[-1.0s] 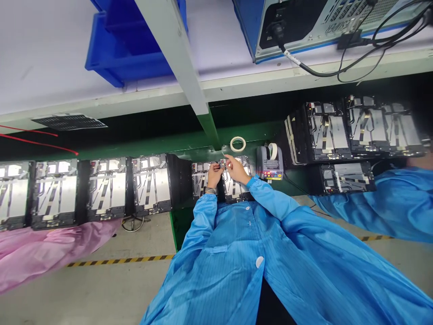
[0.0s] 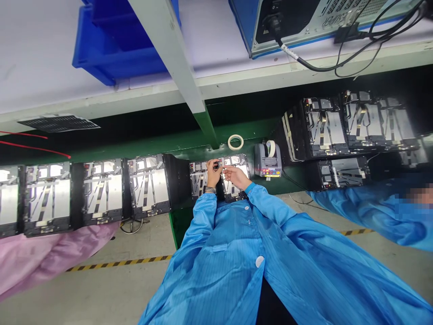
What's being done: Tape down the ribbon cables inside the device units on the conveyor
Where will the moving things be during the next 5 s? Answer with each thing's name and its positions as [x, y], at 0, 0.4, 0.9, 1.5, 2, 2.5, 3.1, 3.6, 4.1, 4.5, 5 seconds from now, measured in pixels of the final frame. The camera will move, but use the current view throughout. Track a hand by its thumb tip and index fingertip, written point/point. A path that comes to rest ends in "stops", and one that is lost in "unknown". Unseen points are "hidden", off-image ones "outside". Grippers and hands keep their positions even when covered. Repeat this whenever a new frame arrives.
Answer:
open tablet unit with ribbon cables: [235, 178] [235, 178] [235, 178] [235, 178] [236, 177] [236, 176] [202, 183] stops
thin metal tweezers: [225, 169] [225, 169] [226, 165] [235, 167] [272, 184] [268, 182] [268, 181] [268, 184] [267, 170] [258, 144] [243, 144]
small strip of tape: hidden hidden hidden hidden [276, 180] [276, 180] [276, 179] [278, 184] [279, 170] hidden hidden
left hand: [222, 167]/[219, 161] [222, 166]/[223, 163] [222, 167]/[223, 163] [223, 166]/[222, 162] [225, 184]/[222, 182] [224, 184]/[220, 182] [189, 190]/[188, 188] [191, 188]/[190, 187] [238, 170]/[228, 162] [243, 162]/[235, 154] [242, 161]/[236, 154]
right hand: [227, 169]/[224, 167] [227, 166]/[225, 166] [227, 171]/[223, 167] [238, 172]/[234, 170] [273, 179]/[273, 181] [270, 180]/[272, 182] [266, 178]/[271, 179] [266, 181]/[272, 184] [267, 170]/[270, 167] [255, 159]/[258, 143] [245, 161]/[243, 143]

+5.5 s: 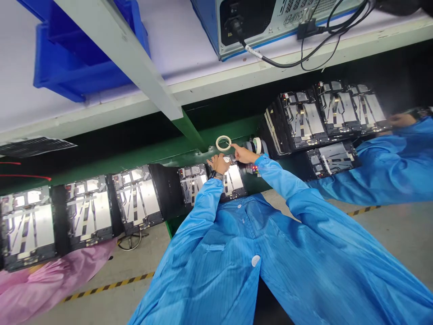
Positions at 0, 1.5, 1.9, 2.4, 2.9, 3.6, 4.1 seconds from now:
thin metal tweezers: [231, 145] [223, 149] [231, 143] [233, 140] [214, 157] [208, 158] [209, 160]
left hand: [231, 161]/[225, 156] [231, 161]/[224, 157] [231, 162]/[224, 157] [233, 163]/[224, 157] [204, 170]/[204, 166] [212, 170]/[211, 165] [212, 172]/[208, 166]
right hand: [237, 158]/[230, 145] [232, 163]/[222, 148] [234, 160]/[230, 140] [234, 158]/[233, 139] [221, 170]/[214, 158] [218, 165]/[207, 158] [219, 165]/[209, 160]

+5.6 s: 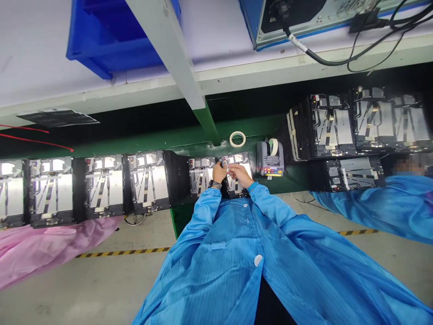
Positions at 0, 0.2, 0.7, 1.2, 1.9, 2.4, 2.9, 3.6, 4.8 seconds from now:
open tablet unit with ribbon cables: [237, 175] [237, 175] [237, 175] [237, 175] [237, 175] [237, 175] [237, 175] [237, 175] [215, 180]
thin metal tweezers: [229, 169] [229, 169] [229, 168] [229, 167] [230, 167] [229, 167] [228, 164] [241, 167] hidden
left hand: [226, 164]/[224, 163] [225, 165]/[220, 159] [226, 165]/[225, 158] [226, 165]/[227, 159] [224, 166]/[226, 159] [224, 166]/[228, 161] [225, 165]/[228, 161] [226, 163]/[227, 162] [205, 185]/[202, 179]
right hand: [230, 170]/[228, 167] [229, 169]/[228, 166] [231, 165]/[228, 164] [231, 165]/[230, 165] [231, 163]/[228, 163] [232, 165]/[229, 165] [232, 170]/[226, 163] [244, 170]/[238, 167] [228, 192]/[228, 182]

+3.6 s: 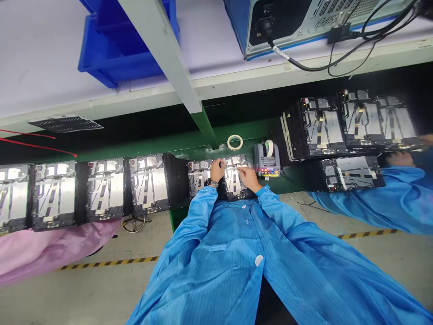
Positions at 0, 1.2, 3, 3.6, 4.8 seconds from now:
open tablet unit with ribbon cables: [235, 177] [213, 181] [195, 177] stops
thin metal tweezers: [239, 169] hidden [267, 181] [266, 181] [254, 170]
left hand: [224, 165]/[225, 164] [204, 186]/[200, 182] [228, 178]/[228, 176] [248, 179]/[245, 172] [235, 168]/[232, 161]
right hand: [241, 171]/[236, 168] [227, 193]/[226, 183] [268, 179]/[268, 182] [267, 180]/[272, 182] [248, 182]/[252, 170]

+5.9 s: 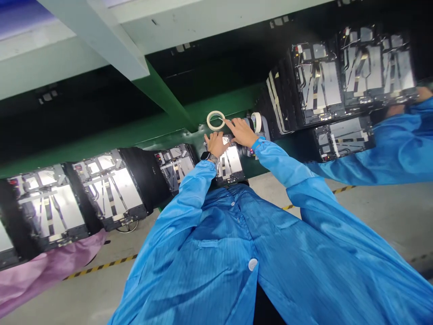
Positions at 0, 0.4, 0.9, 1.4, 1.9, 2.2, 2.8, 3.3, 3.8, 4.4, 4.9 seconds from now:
thin metal tweezers: [225, 121] [226, 121] [228, 115] [225, 126] [225, 126] [224, 125] [221, 125] [225, 121] [232, 114] [210, 137] [206, 140]
left hand: [230, 143]/[224, 134] [232, 142]/[224, 134] [231, 143]/[223, 135] [230, 144]/[222, 135] [231, 144]/[222, 135] [231, 143]/[223, 135] [230, 144]/[222, 135] [232, 143]/[222, 135] [231, 142]/[222, 133] [209, 151]/[206, 146] [210, 149]/[207, 147]
right hand: [228, 141]/[223, 120] [229, 144]/[226, 120] [233, 134]/[228, 117] [234, 140]/[224, 129] [233, 141]/[224, 125] [233, 142]/[224, 125] [229, 142]/[221, 124] [228, 144]/[226, 118] [232, 129]/[231, 115] [216, 148]/[210, 138] [214, 147]/[203, 141]

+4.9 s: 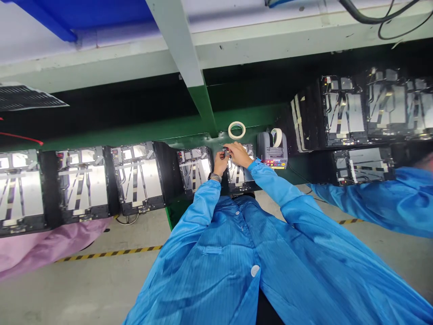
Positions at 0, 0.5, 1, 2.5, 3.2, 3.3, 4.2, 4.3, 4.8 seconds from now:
open tablet unit with ribbon cables: [240, 169] [240, 169] [240, 169] [240, 169] [240, 169] [240, 169] [215, 170] [201, 172] [199, 171]
thin metal tweezers: [227, 146] [234, 157] [230, 159] [232, 155] [244, 158] [244, 160] hidden hidden hidden
left hand: [228, 155]/[225, 153] [228, 155]/[225, 151] [227, 157]/[225, 148] [228, 156]/[230, 151] [229, 155]/[230, 152] [228, 155]/[230, 151] [212, 181]/[199, 171] [197, 180]/[184, 173] [192, 176]/[180, 171]
right hand: [233, 154]/[224, 146] [234, 158]/[232, 154] [232, 160]/[231, 156] [235, 160]/[229, 156] [246, 159]/[241, 155] [246, 163]/[242, 158] [226, 186]/[230, 169] [212, 187]/[216, 169] [208, 186]/[210, 173]

